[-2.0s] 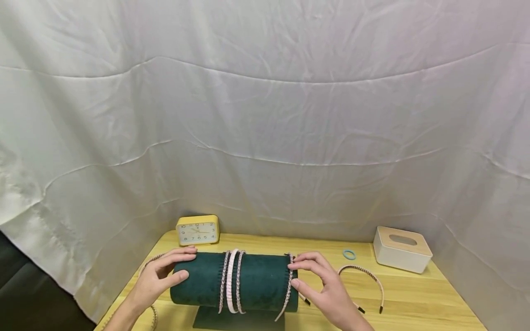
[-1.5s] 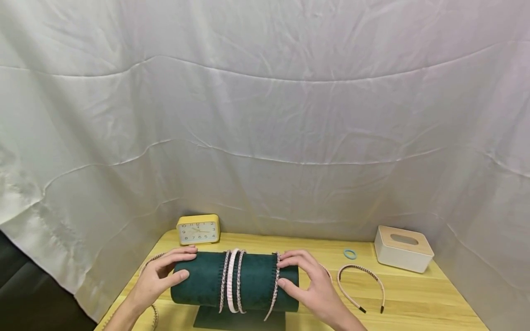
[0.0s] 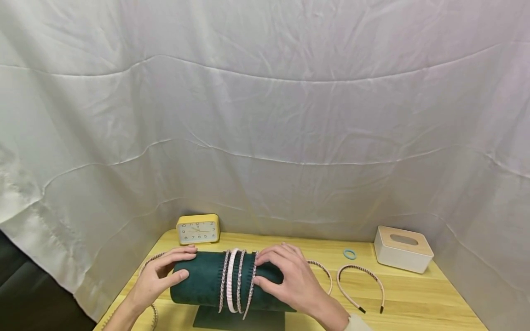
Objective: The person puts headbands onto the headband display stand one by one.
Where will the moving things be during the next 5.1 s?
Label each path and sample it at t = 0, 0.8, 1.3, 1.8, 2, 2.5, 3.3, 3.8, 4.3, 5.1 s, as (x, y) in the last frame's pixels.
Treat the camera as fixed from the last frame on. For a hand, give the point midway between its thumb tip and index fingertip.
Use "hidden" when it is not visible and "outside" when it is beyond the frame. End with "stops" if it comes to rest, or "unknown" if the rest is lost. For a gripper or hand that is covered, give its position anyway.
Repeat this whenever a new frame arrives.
right hand: (255, 274) (254, 271) (280, 254) (307, 240) (313, 238) (321, 242) (317, 260) (316, 265) (318, 265) (317, 260)

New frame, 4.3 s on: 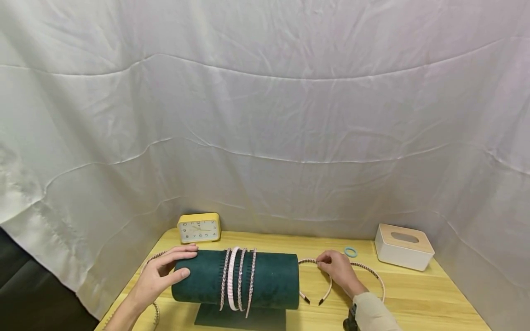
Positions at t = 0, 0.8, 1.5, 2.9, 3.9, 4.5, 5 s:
right hand: (319, 263) (317, 258) (317, 258) (320, 260) (319, 260) (319, 255) (316, 252)

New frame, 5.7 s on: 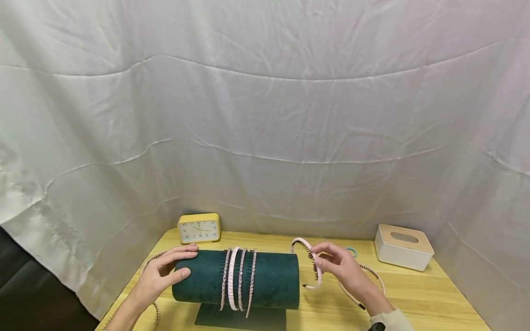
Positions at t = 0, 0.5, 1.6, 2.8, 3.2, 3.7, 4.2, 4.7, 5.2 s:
light pink toothed headband: (313, 255) (308, 262) (303, 275) (292, 278) (282, 279) (273, 279) (271, 279) (266, 278) (262, 279)
right hand: (314, 257) (309, 264) (303, 275) (291, 275) (281, 274) (271, 274) (272, 272) (269, 272) (264, 270)

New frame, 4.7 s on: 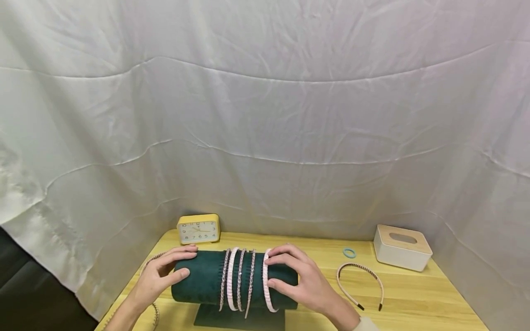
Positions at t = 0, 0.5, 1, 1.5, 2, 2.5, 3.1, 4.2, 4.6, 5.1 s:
right hand: (268, 272) (263, 270) (259, 270) (258, 272) (258, 272) (267, 261) (301, 248) (360, 254) (368, 259) (373, 268)

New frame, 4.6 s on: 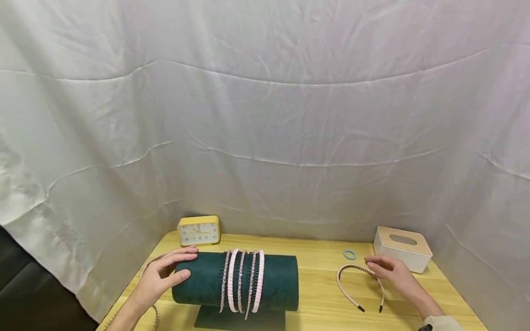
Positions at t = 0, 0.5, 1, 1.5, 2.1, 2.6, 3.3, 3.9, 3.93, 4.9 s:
right hand: (368, 261) (373, 269) (371, 272) (373, 275) (370, 274) (373, 273) stops

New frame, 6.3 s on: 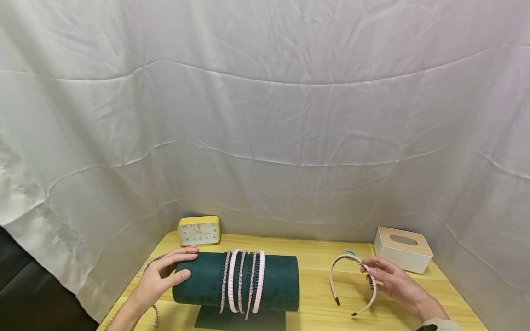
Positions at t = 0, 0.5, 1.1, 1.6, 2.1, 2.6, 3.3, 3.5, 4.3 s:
light pink toothed headband: (363, 264) (356, 257) (341, 259) (330, 263) (315, 269) (303, 276) (296, 280) stops
right hand: (369, 266) (357, 257) (344, 259) (330, 265) (315, 270) (304, 274) (295, 274) stops

